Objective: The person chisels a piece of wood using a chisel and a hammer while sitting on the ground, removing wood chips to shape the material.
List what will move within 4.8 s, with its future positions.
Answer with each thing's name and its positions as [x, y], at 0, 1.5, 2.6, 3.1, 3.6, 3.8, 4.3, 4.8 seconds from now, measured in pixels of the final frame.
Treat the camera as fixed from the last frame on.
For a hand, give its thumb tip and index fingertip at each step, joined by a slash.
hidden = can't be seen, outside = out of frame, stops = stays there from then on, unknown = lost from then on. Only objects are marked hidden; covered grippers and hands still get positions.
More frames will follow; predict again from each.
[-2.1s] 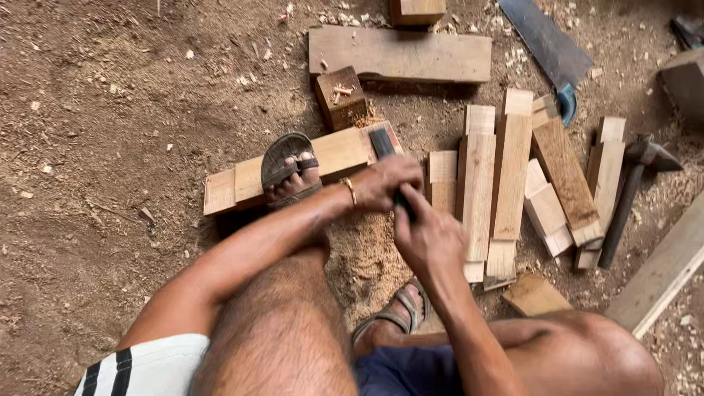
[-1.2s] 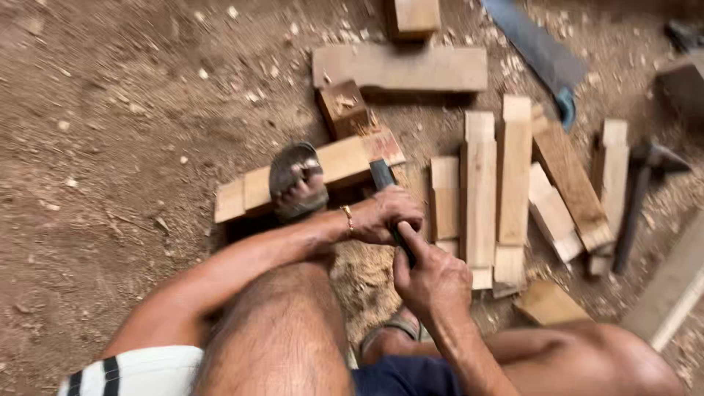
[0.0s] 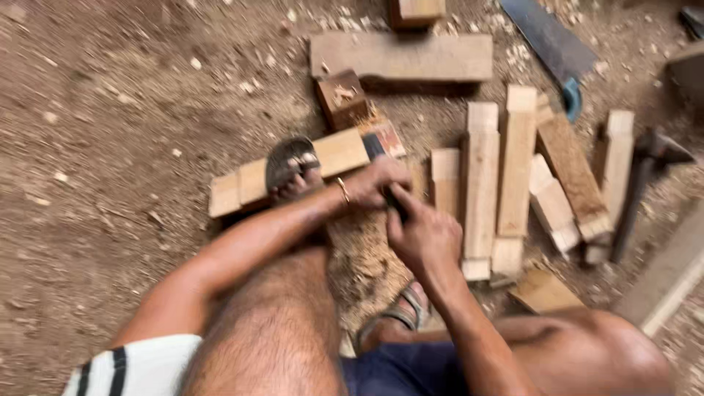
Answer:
green-handled chisel: [391, 189] [395, 197] [378, 183] [403, 177] [440, 173] stops
light wooden piece with tenon ends: [307, 169] [307, 169] [307, 169] [307, 169] [321, 165] [324, 163] [336, 153] [333, 152]
left hand: [406, 210]/[407, 192] [416, 214]/[412, 207] [391, 207]/[395, 189] [411, 197]/[423, 181] [256, 193]/[267, 152] [257, 185]/[276, 143] [252, 184]/[278, 144] [263, 180]/[271, 142]
right hand: [398, 224]/[397, 200] [392, 225]/[392, 197] [399, 218]/[404, 195] [406, 213]/[413, 188] [437, 208]/[453, 201] [438, 218]/[452, 210] [434, 216]/[446, 213] [435, 215]/[447, 211]

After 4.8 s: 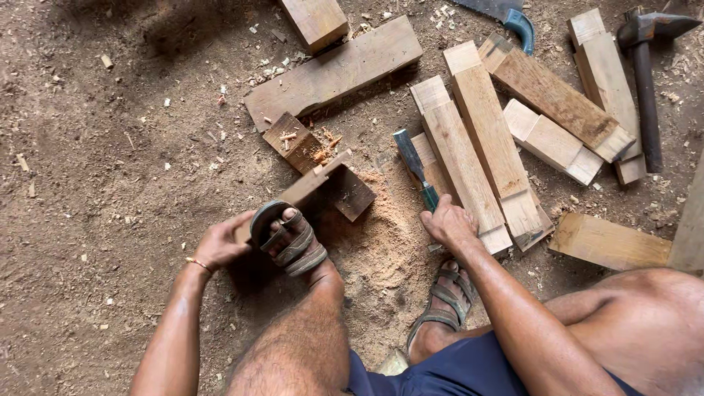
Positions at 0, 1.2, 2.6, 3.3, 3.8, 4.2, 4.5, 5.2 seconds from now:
light wooden piece with tenon ends: [284, 205] [250, 169] [244, 173] [162, 186] [244, 207] [257, 204] [250, 199] [224, 193]
left hand: [256, 245]/[253, 210] [239, 209]/[249, 157] [248, 203]/[251, 152] [208, 200]/[205, 174] [262, 214]/[275, 220] [288, 242]/[254, 187] [263, 231]/[253, 176] [242, 213]/[250, 172]
right hand: [430, 216]/[444, 208] [435, 211]/[452, 210] [438, 213]/[453, 211] [435, 213]/[450, 211] [430, 212]/[446, 211] [432, 211]/[449, 211] [436, 208]/[455, 206] [442, 207]/[454, 203]

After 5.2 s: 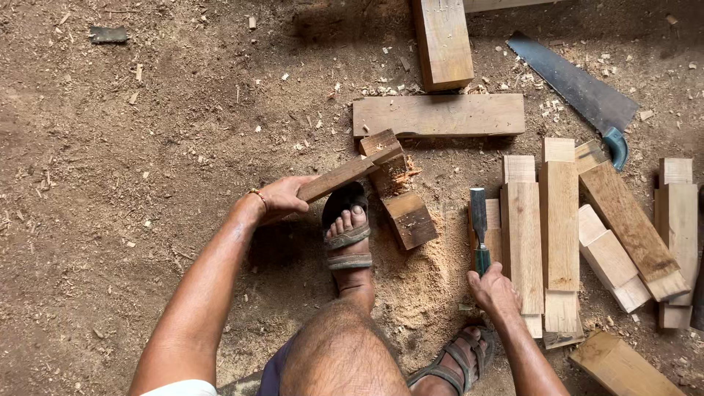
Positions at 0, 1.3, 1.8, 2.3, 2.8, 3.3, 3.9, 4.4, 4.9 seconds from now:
green-handled chisel: [481, 239] [481, 239] [483, 240] [504, 243] [485, 243] [487, 242] [515, 230] [522, 277] [496, 281]
light wooden piece with tenon ends: [322, 185] [330, 182] [334, 186] [348, 190] [340, 220] [338, 222] [344, 216] stops
left hand: [304, 210]/[322, 178] [305, 212]/[327, 170] [314, 213]/[330, 173] [340, 221]/[341, 169] [323, 235]/[328, 214] [322, 239]/[327, 214] [339, 245]/[336, 208] [319, 246]/[342, 212] [336, 248]/[353, 211]
right hand: [479, 274]/[490, 275] [479, 276]/[489, 277] [481, 277]/[497, 278] [507, 281]/[527, 264] [487, 283]/[503, 276] [487, 281]/[502, 273] [510, 284]/[528, 268] [537, 345]/[545, 306] [511, 331]/[520, 295]

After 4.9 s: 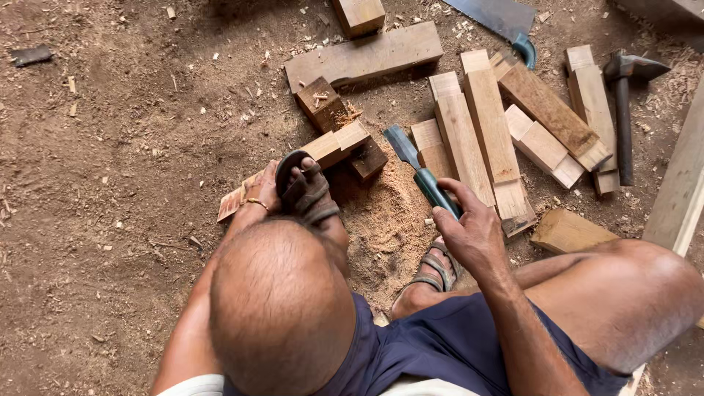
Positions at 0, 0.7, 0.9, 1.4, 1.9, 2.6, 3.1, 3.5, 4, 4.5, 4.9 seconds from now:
green-handled chisel: [421, 174] [391, 179] [388, 184] [392, 174] [391, 170] [400, 172] [386, 172] [394, 178] [388, 179] [374, 183] [375, 183]
left hand: [292, 199]/[300, 161] [348, 182]/[367, 151] [396, 197]/[397, 186] [404, 191]/[401, 177] [405, 186]/[401, 171] [411, 187]/[411, 176] [410, 179]/[398, 178] [418, 200]/[412, 185] [407, 201]/[403, 184] [394, 204]/[387, 189] [400, 195]/[391, 189]
right hand: [439, 210]/[443, 181] [416, 211]/[417, 187] [413, 215]/[415, 192] [418, 193]/[417, 174] [411, 186]/[411, 169] [425, 187]/[422, 167] [406, 193]/[402, 175] [414, 198]/[413, 174] [403, 201]/[402, 182] [381, 207]/[385, 179] [378, 197]/[378, 176]

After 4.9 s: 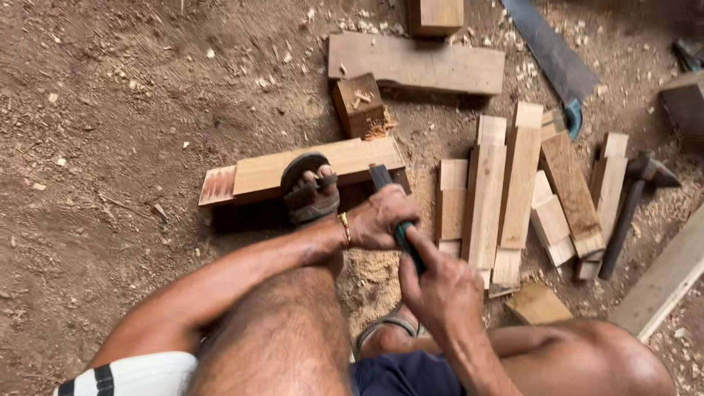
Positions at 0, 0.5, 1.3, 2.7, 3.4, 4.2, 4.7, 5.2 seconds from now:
green-handled chisel: [399, 222] [400, 215] [388, 205] [385, 196] [376, 159] [388, 205] [390, 197] [381, 180]
left hand: [419, 240]/[411, 229] [413, 231]/[409, 220] [398, 222]/[396, 207] [408, 229]/[402, 206] [409, 232]/[411, 217] [407, 223]/[405, 209] [405, 218]/[404, 198] [406, 227]/[408, 210]
right hand: [405, 249]/[410, 221] [400, 232]/[406, 208] [397, 231]/[399, 209] [386, 224]/[390, 203] [387, 206]/[394, 188] [393, 221]/[397, 205] [393, 211]/[397, 192] [387, 212]/[391, 190]

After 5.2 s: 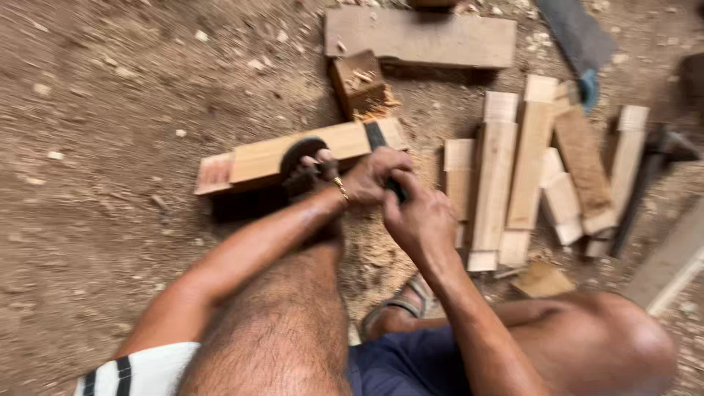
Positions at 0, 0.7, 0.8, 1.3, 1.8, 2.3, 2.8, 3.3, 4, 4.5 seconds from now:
green-handled chisel: [391, 176] [418, 219] [420, 213] [415, 202] [409, 201] [405, 190] [404, 206] [395, 202] [419, 231] [417, 221]
left hand: [418, 222]/[419, 205] [428, 238]/[437, 230] [433, 235]/[440, 224] [426, 223]/[431, 210] [431, 226]/[425, 209] [427, 210]/[418, 194] [427, 226]/[422, 215] [412, 222]/[413, 210] [435, 255]/[430, 245] [436, 242]/[431, 236]
right hand: [397, 208]/[401, 186] [424, 254]/[432, 229] [423, 241]/[429, 220] [417, 200]/[423, 179] [413, 219]/[417, 201] [412, 211]/[417, 195] [405, 226]/[411, 203] [398, 220]/[403, 197] [422, 272]/[434, 235] [423, 258]/[428, 224]

